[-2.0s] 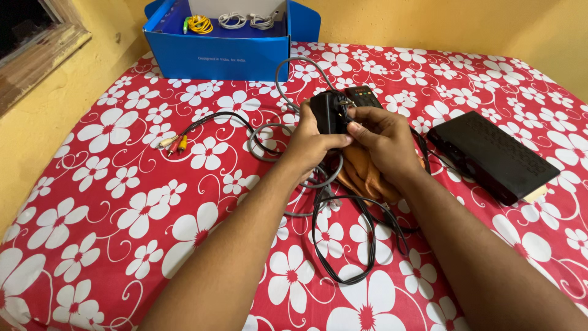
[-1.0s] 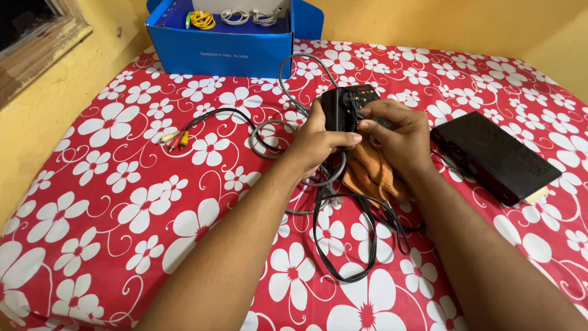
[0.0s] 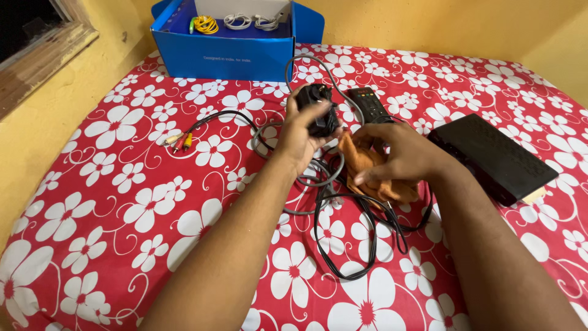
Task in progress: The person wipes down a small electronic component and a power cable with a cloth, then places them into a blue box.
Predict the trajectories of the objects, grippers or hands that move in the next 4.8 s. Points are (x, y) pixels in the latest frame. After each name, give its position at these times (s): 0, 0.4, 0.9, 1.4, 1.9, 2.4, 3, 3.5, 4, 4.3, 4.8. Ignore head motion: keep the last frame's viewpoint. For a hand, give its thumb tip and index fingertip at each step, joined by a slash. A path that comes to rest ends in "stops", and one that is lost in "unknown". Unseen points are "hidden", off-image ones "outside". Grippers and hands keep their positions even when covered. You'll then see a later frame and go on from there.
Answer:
black power adapter with wrapped cord: (318, 109) (330, 109) (320, 97) (350, 116) (335, 121) (328, 98) (339, 105) (360, 122) (313, 93) (313, 91) (313, 87)
orange cloth: (375, 173) (377, 112) (337, 112) (386, 84) (378, 106) (342, 128) (368, 109) (396, 106) (341, 134) (362, 128) (327, 150)
left hand: (325, 105)/(311, 87) (334, 99)/(328, 89) (307, 99)/(333, 101) (348, 112)/(338, 92) (340, 99)/(346, 102) (324, 99)/(340, 87) (361, 125)/(339, 79) (369, 148)/(361, 94) (319, 94)/(314, 83) (350, 115)/(349, 84) (297, 100)/(321, 91)
right hand: (359, 183)/(355, 143) (380, 105)/(400, 77) (334, 148)/(321, 107) (376, 111)/(401, 71) (360, 117)/(362, 89) (346, 139)/(337, 92) (363, 128)/(372, 88) (386, 100)/(389, 75) (336, 143)/(340, 94) (354, 127)/(362, 79) (324, 162)/(309, 112)

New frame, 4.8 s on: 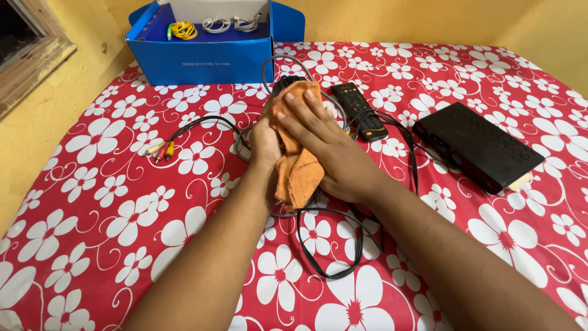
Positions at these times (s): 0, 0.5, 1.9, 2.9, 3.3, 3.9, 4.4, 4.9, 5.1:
black power adapter with wrapped cord: (288, 86) hidden hidden (304, 110) (309, 120) (306, 105) (306, 108) (317, 123) (315, 139)
orange cloth: (298, 152) (316, 138) (309, 131) (330, 126) (338, 124) (346, 116) (319, 143) (358, 106) (342, 114)
left hand: (273, 101)/(296, 89) (290, 92)/(335, 96) (279, 98)/(307, 88) (320, 112)/(311, 89) (335, 130)/(306, 84) (320, 115)/(277, 78) (289, 94)/(313, 95) (305, 94)/(323, 92) (314, 102)/(318, 96)
right hand: (300, 162)/(278, 113) (310, 137)/(311, 91) (313, 144)/(314, 84) (326, 126)/(330, 94) (331, 137)/(325, 92) (344, 120)/(343, 92) (309, 139)/(314, 92) (358, 107)/(374, 78) (342, 126)/(339, 88)

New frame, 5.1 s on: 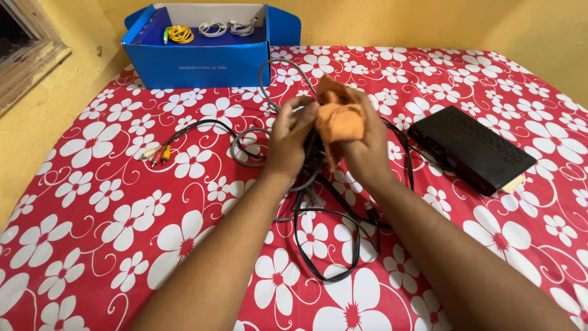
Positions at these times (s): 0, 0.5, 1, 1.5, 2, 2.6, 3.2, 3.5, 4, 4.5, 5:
black power adapter with wrapped cord: (312, 143) (302, 132) (292, 128) (301, 122) (292, 134) (302, 122) (307, 122) (316, 127) (304, 116) stops
orange cloth: (339, 118) (325, 135) (318, 142) (321, 144) (310, 154) (340, 123) (331, 129) (346, 129) (327, 130) stops
left hand: (311, 106)/(314, 100) (300, 102)/(313, 107) (270, 101)/(302, 105) (282, 104)/(313, 121) (270, 106)/(304, 123) (280, 97)/(298, 97) (293, 99)/(315, 98) (305, 105)/(320, 99) (289, 101)/(311, 94) (290, 103)/(309, 100) (289, 103)/(303, 97)
right hand: (338, 130)/(336, 93) (327, 132)/(316, 99) (315, 141)/(304, 109) (319, 140)/(308, 102) (311, 149)/(296, 114) (335, 115)/(332, 101) (331, 133)/(323, 103) (340, 122)/(337, 106) (327, 138)/(321, 98) stops

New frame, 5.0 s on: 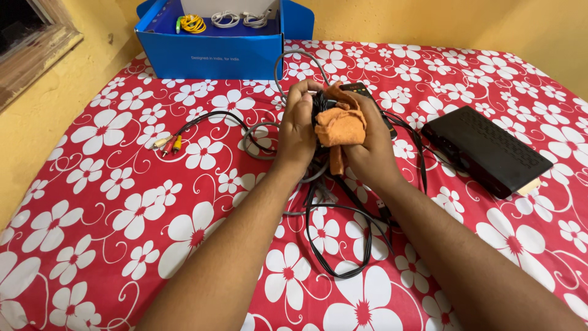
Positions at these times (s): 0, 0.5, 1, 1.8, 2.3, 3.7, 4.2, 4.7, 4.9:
black power adapter with wrapped cord: (320, 110) (320, 111) (317, 125) (311, 116) (333, 129) (307, 120) (326, 142) (315, 105) (319, 102)
orange cloth: (341, 124) (335, 131) (343, 127) (341, 135) (360, 114) (335, 147) (356, 117) (327, 145) (340, 130)
left hand: (305, 95)/(320, 90) (305, 93)/(321, 110) (307, 93)/(320, 107) (285, 88)/(289, 89) (313, 96)/(332, 99) (286, 97)/(319, 99) (325, 98)/(342, 99) (289, 89)/(301, 81) (296, 84)/(311, 87)
right hand: (342, 130)/(340, 90) (330, 135)/(336, 95) (333, 135)/(334, 100) (327, 136)/(330, 96) (352, 113)/(342, 103) (333, 146)/(320, 88) (350, 120)/(346, 91) (315, 150)/(339, 75) (324, 129)/(353, 72)

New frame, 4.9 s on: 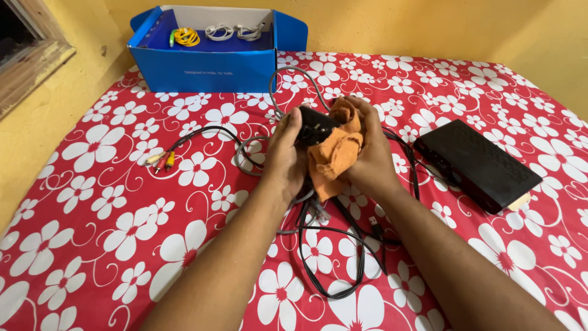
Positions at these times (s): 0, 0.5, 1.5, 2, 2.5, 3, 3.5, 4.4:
black power adapter with wrapped cord: (314, 127) (332, 105) (328, 35) (332, 15) outside outside outside (252, 32)
orange cloth: (335, 154) (363, 135) (343, 145) (361, 125) (376, 92) (324, 20) (285, 22) (267, 33)
left hand: (292, 109)/(306, 110) (320, 121)/(331, 119) (334, 115)/(316, 89) (335, 100)/(312, 72) (340, 83)/(314, 39) (281, 34)/outside (263, 40)/(252, 4) (245, 57)/(240, 39)
right hand: (319, 154)/(347, 99) (349, 133)/(359, 93) (332, 156)/(343, 96) (350, 120)/(358, 81) (354, 90)/(371, 36) (320, 36)/outside (295, 30)/outside (289, 44)/(273, 8)

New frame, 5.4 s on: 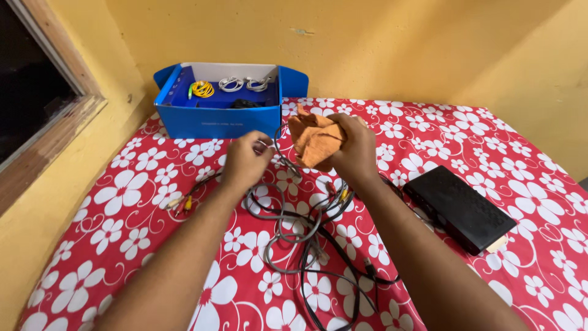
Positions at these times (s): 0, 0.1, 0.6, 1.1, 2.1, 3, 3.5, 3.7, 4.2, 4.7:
orange cloth: (315, 139) (319, 143) (326, 167) (361, 159) (326, 166) (306, 185) (292, 185) (302, 183) (309, 198) (309, 197)
thin black cable: (336, 292) (336, 292) (336, 292) (319, 282) (293, 244) (297, 261) (296, 260) (296, 261) stops
left hand: (273, 148)/(271, 140) (279, 157)/(277, 150) (274, 170)/(273, 165) (343, 260)/(358, 237) (268, 168)/(268, 162) (277, 172)/(266, 161) (274, 167)/(272, 149) (294, 172)/(292, 160) (299, 182)/(300, 185) (304, 181)/(301, 180)
right hand: (319, 143)/(328, 121) (327, 145)/(334, 125) (326, 175)/(338, 154) (373, 155)/(376, 144) (333, 163)/(342, 149) (309, 185)/(315, 161) (292, 196)/(292, 172) (305, 177)/(299, 171) (309, 178)/(304, 167) (311, 173)/(306, 160)

